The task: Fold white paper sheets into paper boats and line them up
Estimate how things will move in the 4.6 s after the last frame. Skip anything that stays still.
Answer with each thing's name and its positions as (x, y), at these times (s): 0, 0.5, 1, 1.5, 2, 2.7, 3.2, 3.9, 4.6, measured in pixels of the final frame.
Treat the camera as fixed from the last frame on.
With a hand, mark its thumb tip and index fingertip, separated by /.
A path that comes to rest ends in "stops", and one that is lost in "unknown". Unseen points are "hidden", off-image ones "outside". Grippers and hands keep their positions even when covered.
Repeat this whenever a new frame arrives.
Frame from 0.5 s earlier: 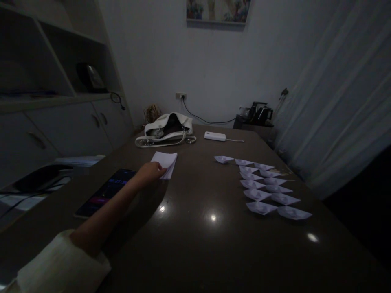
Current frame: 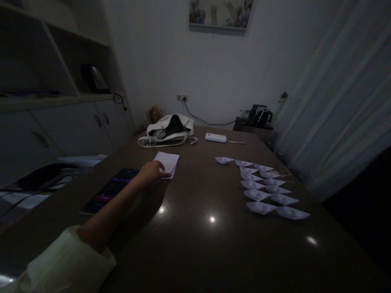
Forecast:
white paper sheet: (166, 164) (179, 158) (200, 205) (204, 208) (207, 204) (205, 207) stops
left hand: (169, 174)/(163, 171) (180, 171)/(182, 173) (217, 246)/(212, 220) (195, 215)/(196, 205) (200, 214)/(201, 199) (200, 215)/(202, 204) (205, 227)/(215, 221) (204, 227)/(215, 220) (189, 241)/(203, 232)

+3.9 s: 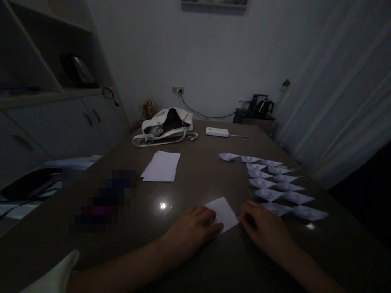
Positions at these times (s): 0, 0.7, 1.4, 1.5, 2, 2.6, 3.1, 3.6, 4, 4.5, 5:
white paper sheet: (218, 217) (216, 217) (215, 216) (219, 222) (222, 234) (220, 235) (216, 236) (219, 242) (217, 236) (220, 239) (218, 240)
left hand: (214, 235)/(226, 226) (199, 253)/(213, 242) (206, 234)/(209, 236) (208, 227)/(210, 230) (208, 222)/(204, 219) (207, 219)/(209, 217) (216, 217)/(214, 212) (224, 230)/(224, 221) (220, 227)/(220, 215) (223, 228)/(222, 220) (223, 227)/(220, 220)
right hand: (243, 216)/(242, 221) (243, 219)/(241, 225) (229, 229)/(221, 225) (229, 220)/(226, 222) (225, 220)/(225, 216) (225, 217)/(231, 215) (223, 219)/(223, 224) (221, 219)/(223, 221) (220, 215)/(224, 222) (219, 219)/(229, 225) (221, 214)/(227, 226)

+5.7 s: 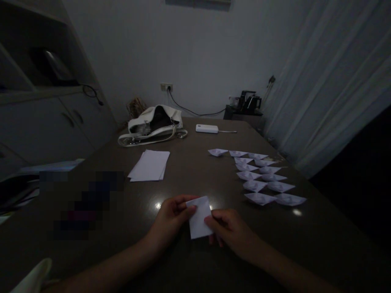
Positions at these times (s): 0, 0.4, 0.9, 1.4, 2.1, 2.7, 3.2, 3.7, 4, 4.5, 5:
white paper sheet: (200, 217) (202, 208) (201, 230) (199, 228) (200, 235) (203, 237) (203, 238) (203, 238) (203, 238) (197, 238) (195, 238)
left hand: (201, 207)/(199, 200) (198, 200)/(195, 202) (206, 215)/(204, 205) (196, 213)/(199, 207) (192, 223)/(191, 216) (195, 237)/(203, 239) (196, 239)/(201, 243) (197, 238)/(202, 243) (196, 237)/(203, 244) (189, 228)/(197, 229) (179, 228)/(196, 225)
right hand: (204, 217)/(210, 235) (206, 212)/(211, 228) (208, 216)/(206, 210) (214, 212)/(215, 214) (210, 236)/(200, 222) (211, 236)/(201, 219) (211, 236)/(200, 219) (211, 235)/(200, 218) (207, 230)/(199, 220) (200, 229)/(198, 221) (200, 230)/(199, 222)

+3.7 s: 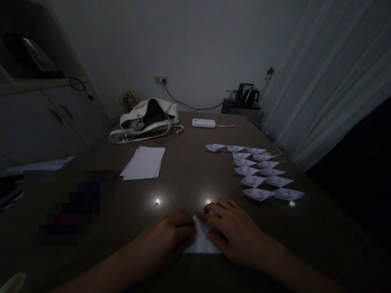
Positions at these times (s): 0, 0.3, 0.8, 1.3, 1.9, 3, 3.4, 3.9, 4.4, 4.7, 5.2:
white paper sheet: (200, 237) (200, 237) (194, 237) (192, 237) (205, 240) (203, 246) (202, 245) (203, 246) (210, 242) (208, 242) (205, 242)
left hand: (194, 237)/(199, 241) (193, 236)/(200, 243) (185, 227)/(194, 228) (175, 227)/(193, 223) (185, 244)/(207, 235) (189, 246)/(203, 245) (190, 246)/(203, 245) (190, 246)/(208, 238) (198, 267)/(208, 239) (197, 260)/(203, 243) (195, 255)/(199, 254)
right hand: (208, 234)/(197, 217) (204, 228)/(196, 219) (197, 227)/(195, 219) (197, 228)/(196, 220) (209, 221)/(214, 213) (210, 244)/(202, 239) (210, 245)/(203, 241) (221, 244)/(206, 244) (231, 257)/(218, 237) (219, 261)/(213, 248) (218, 263)/(215, 249)

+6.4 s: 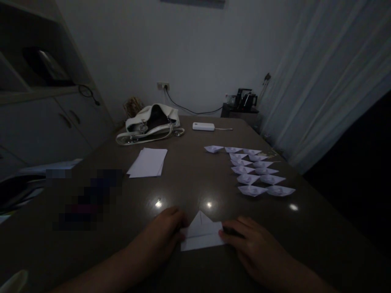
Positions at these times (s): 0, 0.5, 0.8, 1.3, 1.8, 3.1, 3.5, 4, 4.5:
white paper sheet: (202, 232) (205, 235) (205, 242) (203, 231) (204, 229) (206, 212) (201, 205) (212, 206) (210, 211)
left hand: (179, 234)/(187, 231) (191, 235)/(196, 231) (189, 244)/(196, 252) (189, 235)/(192, 235) (193, 253)/(203, 250) (200, 231)/(205, 232) (201, 208)/(202, 209) (206, 210)/(208, 194) (206, 219)/(209, 205)
right hand: (238, 245)/(218, 235) (210, 233)/(208, 225) (212, 242)/(211, 249) (214, 235)/(212, 229) (213, 248)/(205, 243) (201, 224)/(199, 223) (202, 205)/(200, 204) (204, 205)/(204, 189) (202, 209)/(204, 195)

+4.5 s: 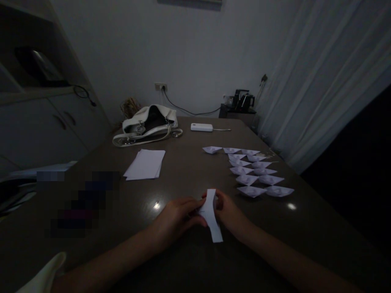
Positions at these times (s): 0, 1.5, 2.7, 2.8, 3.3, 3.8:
white paper sheet: (210, 213) (203, 211) (203, 206) (203, 207) (204, 213) (201, 210)
left hand: (206, 222)/(209, 207) (196, 204)/(201, 201) (202, 204)/(201, 200) (202, 205)/(200, 202) (200, 209)/(204, 211) (196, 206)/(203, 206)
right hand: (201, 212)/(203, 197) (203, 205)/(211, 213) (209, 200)/(204, 191) (208, 200)/(202, 196) (206, 207)/(207, 203) (204, 211)/(206, 200)

